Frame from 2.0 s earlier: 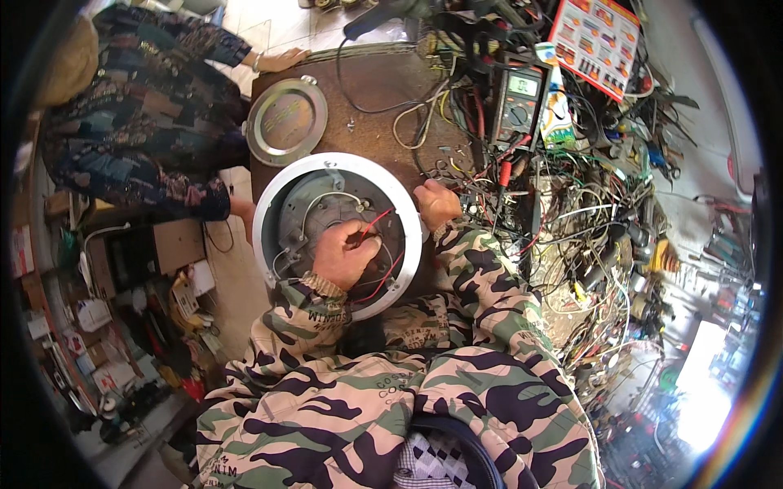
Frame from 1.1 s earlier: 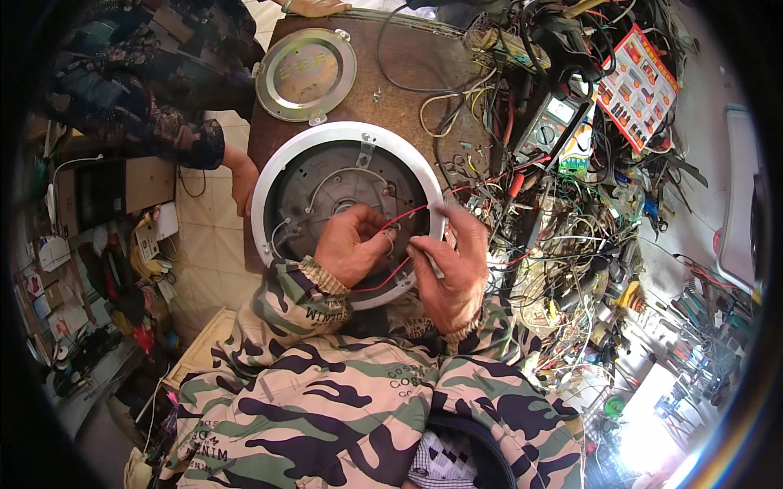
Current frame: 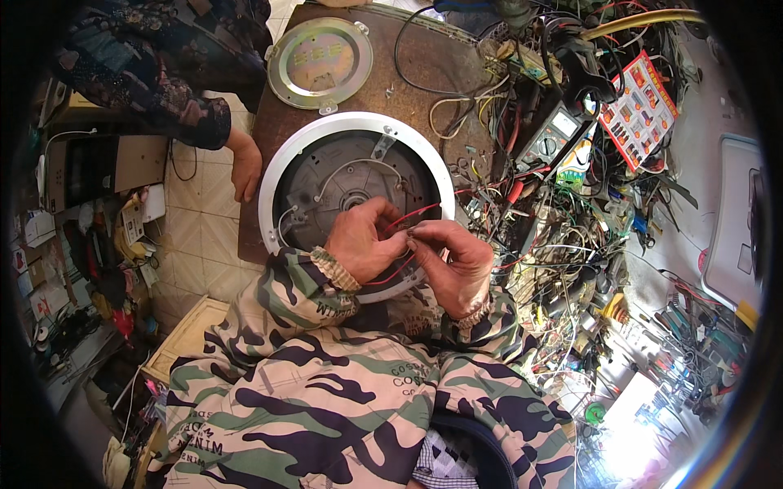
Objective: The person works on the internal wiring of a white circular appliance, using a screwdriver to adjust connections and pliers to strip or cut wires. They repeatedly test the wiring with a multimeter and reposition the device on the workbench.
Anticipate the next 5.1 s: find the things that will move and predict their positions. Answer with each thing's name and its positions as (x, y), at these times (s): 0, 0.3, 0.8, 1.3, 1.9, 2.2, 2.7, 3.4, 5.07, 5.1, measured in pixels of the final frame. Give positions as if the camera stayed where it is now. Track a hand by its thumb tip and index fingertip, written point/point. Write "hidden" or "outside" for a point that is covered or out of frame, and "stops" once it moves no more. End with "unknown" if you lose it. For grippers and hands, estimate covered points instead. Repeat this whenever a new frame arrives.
thin red wire: (414, 213) (409, 205) (411, 211) (417, 215) (417, 217) (417, 215) (418, 217) (418, 216) (408, 194) (408, 194)
left hand: (402, 236)/(395, 223) (380, 237)/(395, 221) (390, 242)/(393, 232) (397, 249)/(400, 238) (399, 249)/(401, 241) (400, 250)/(401, 237) (401, 252)/(403, 238) (397, 247)/(402, 236) (367, 228)/(368, 201) (367, 228)/(368, 201)
right hand: (414, 248)/(415, 232) (428, 256)/(429, 242) (422, 256)/(423, 244) (415, 248)/(416, 234) (412, 245)/(412, 232) (413, 243)/(415, 233) (412, 245)/(415, 237) (416, 245)/(415, 234) (418, 227)/(414, 221) (418, 227)/(414, 221)

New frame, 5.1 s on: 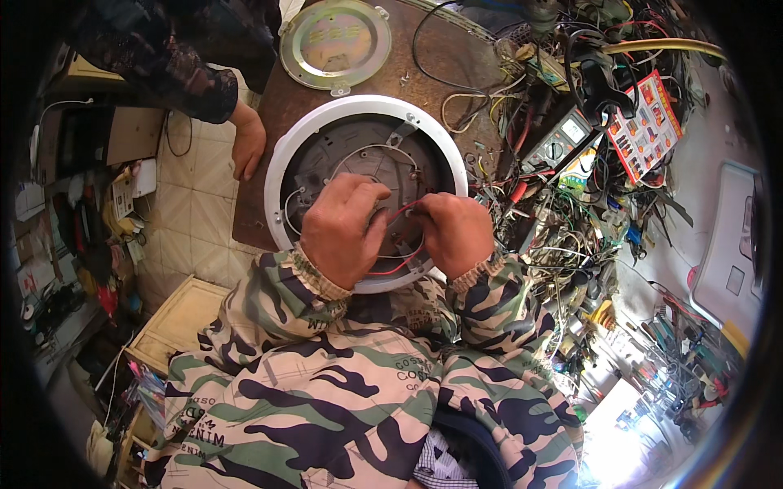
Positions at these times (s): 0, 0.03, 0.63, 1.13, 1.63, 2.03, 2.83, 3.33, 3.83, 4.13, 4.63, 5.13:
white sleeved wire: (405, 257) (406, 257) (404, 254) (403, 256) (410, 254) (410, 253) (415, 238) (412, 236) (407, 234) (408, 233) (408, 238) (382, 251)
left hand: (379, 216)/(384, 188) (379, 216)/(383, 188) (389, 201)/(398, 180) (382, 204)/(392, 189) (405, 220)/(411, 202) (403, 225)/(410, 209) (405, 221)/(405, 208) (404, 211)/(400, 202) (402, 209)/(398, 199) (400, 207)/(401, 197) (403, 209)/(407, 200) (401, 208)/(408, 203)
right hand: (427, 219)/(423, 212) (427, 219)/(423, 212) (428, 220)/(426, 217) (426, 219)/(425, 215) (428, 214)/(432, 213) (427, 213)/(435, 202) (462, 243)/(463, 237) (455, 248)/(455, 242) (433, 262)/(435, 257) (421, 268)/(424, 263) (422, 276)/(435, 262) (416, 227)/(427, 220)

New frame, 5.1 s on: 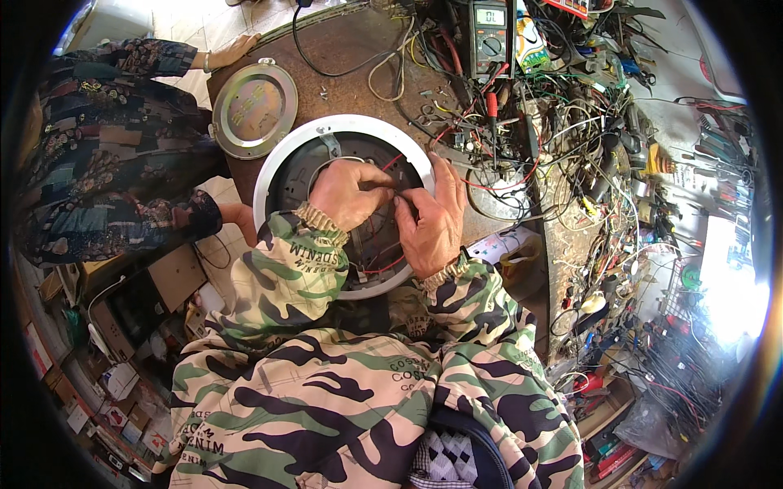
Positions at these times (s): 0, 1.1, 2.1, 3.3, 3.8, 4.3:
red and black screwdriver: (492, 106) (492, 106) (492, 106) (481, 227) (469, 228) (458, 219)
white sleeved wire: (391, 242) (390, 244) (402, 215) (418, 212) (422, 213) (425, 213)
left hand: (385, 197)/(389, 188) (389, 199)/(393, 187) (384, 196)/(380, 191) (393, 193)/(393, 187) (400, 192)/(399, 190) (401, 192)/(400, 189)
right hand: (404, 204)/(410, 192) (406, 200)/(413, 190) (477, 155)/(490, 151) (463, 231)/(473, 204) (450, 230)/(460, 210) (441, 226)/(460, 201)

